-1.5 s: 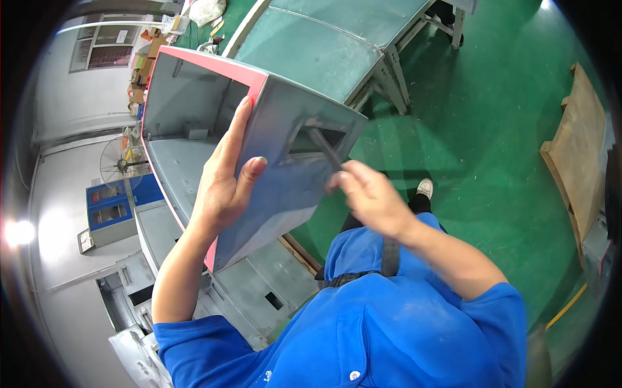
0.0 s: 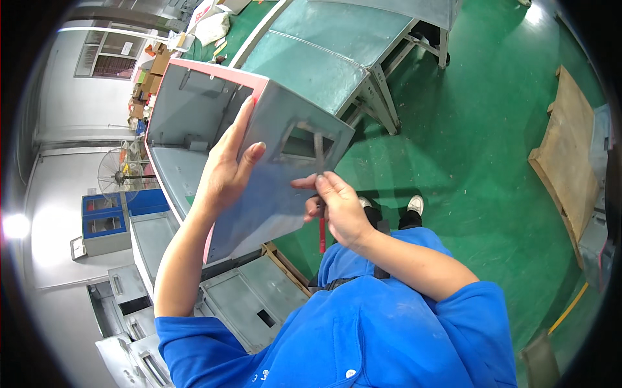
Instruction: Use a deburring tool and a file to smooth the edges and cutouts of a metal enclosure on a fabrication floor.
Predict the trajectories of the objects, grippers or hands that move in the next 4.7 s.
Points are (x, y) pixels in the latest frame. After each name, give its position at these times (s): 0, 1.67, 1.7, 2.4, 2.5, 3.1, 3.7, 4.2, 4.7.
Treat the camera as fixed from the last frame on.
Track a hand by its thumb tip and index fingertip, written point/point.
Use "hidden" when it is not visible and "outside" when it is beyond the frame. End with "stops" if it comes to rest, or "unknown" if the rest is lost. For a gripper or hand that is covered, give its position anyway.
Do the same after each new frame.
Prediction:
gray metal enclosure with red-taped rim: (243, 155) (260, 108) (262, 105) (311, 99) (314, 100) (280, 107) (370, 29) (363, 30) (363, 30)
metal file with red handle: (321, 192) (256, 210) (250, 204) (268, 159) (257, 196) (269, 279) hidden hidden hidden
left hand: (265, 144)/(250, 98) (222, 268)/(221, 244) (221, 268)/(220, 245) (174, 214)/(166, 200) (159, 178)/(152, 164) (156, 132)/(164, 118) (200, 65)/(202, 54) (201, 117)/(206, 109) (193, 143)/(203, 132)
right hand: (321, 176)/(305, 185) (232, 211)/(263, 187) (227, 205)/(258, 178) (257, 172)/(280, 163) (250, 208)/(270, 195) (264, 274)/(284, 262) (328, 136)/(333, 132) (199, 120)/(204, 115) (203, 184)/(210, 187)

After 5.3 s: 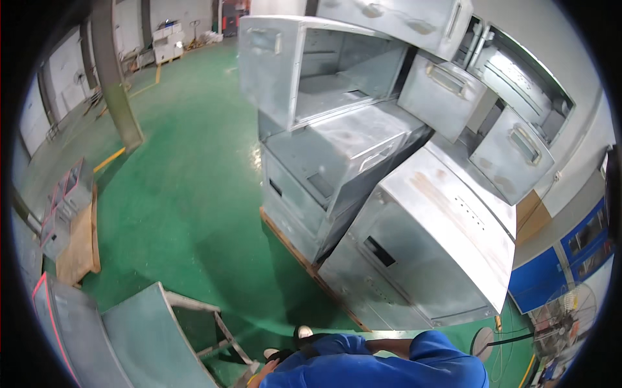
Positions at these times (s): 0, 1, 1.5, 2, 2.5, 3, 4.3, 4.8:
bare gray metal enclosure: (432, 242) (432, 242) (434, 229) (420, 237) (420, 237) (423, 244) (421, 250) (411, 257)
left hand: (277, 371)/(276, 363) (275, 262)/(278, 257) (383, 158)/(384, 162) (369, 173)/(370, 185) (363, 175)/(364, 187) (357, 200)/(359, 213) (351, 229)/(354, 244) (328, 254)/(335, 266)
right hand: (373, 340)/(372, 334) (334, 286)/(334, 280) (510, 282)/(508, 285) (494, 263)/(482, 264) (496, 262)/(486, 263) (507, 261)/(499, 263) (513, 250)/(506, 251) (505, 241)/(497, 241)

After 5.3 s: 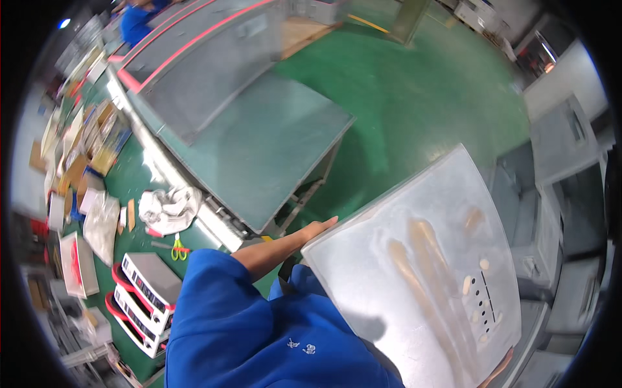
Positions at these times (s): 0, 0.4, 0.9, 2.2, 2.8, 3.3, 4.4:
bare gray metal enclosure: (423, 276) (373, 222) (318, 168) (274, 129) (264, 129) (248, 113) (248, 108)
left hand: (339, 219)/(340, 235) (264, 238)/(283, 246) (259, 262)/(280, 258) (281, 259)/(236, 256) (258, 251)/(223, 250) (257, 228)/(198, 232) (239, 203)/(196, 216)
right hand: (513, 348)/(506, 338) (533, 201)/(515, 195) (419, 61)/(401, 68) (403, 4)/(370, 5) outside outside (300, 11)/(300, 10)

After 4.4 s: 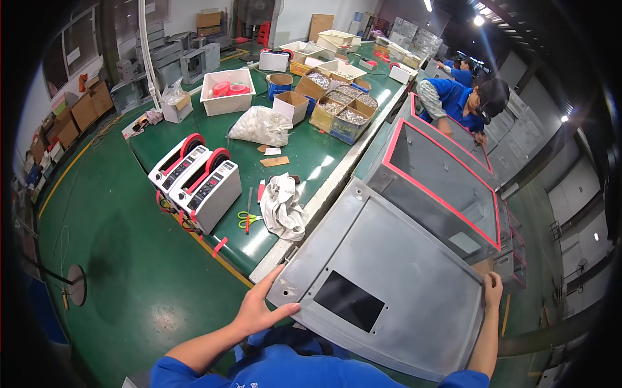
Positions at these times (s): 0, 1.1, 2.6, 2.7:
bare gray metal enclosure: (384, 281) (383, 285) (391, 297) (390, 295)
left hand: (298, 309)/(281, 266) (315, 338)/(322, 331) (343, 373)/(346, 368) (346, 371)/(349, 366)
right hand: (486, 277)/(488, 275) (398, 347)/(398, 341) (454, 252)/(461, 246) (451, 249)/(459, 244)

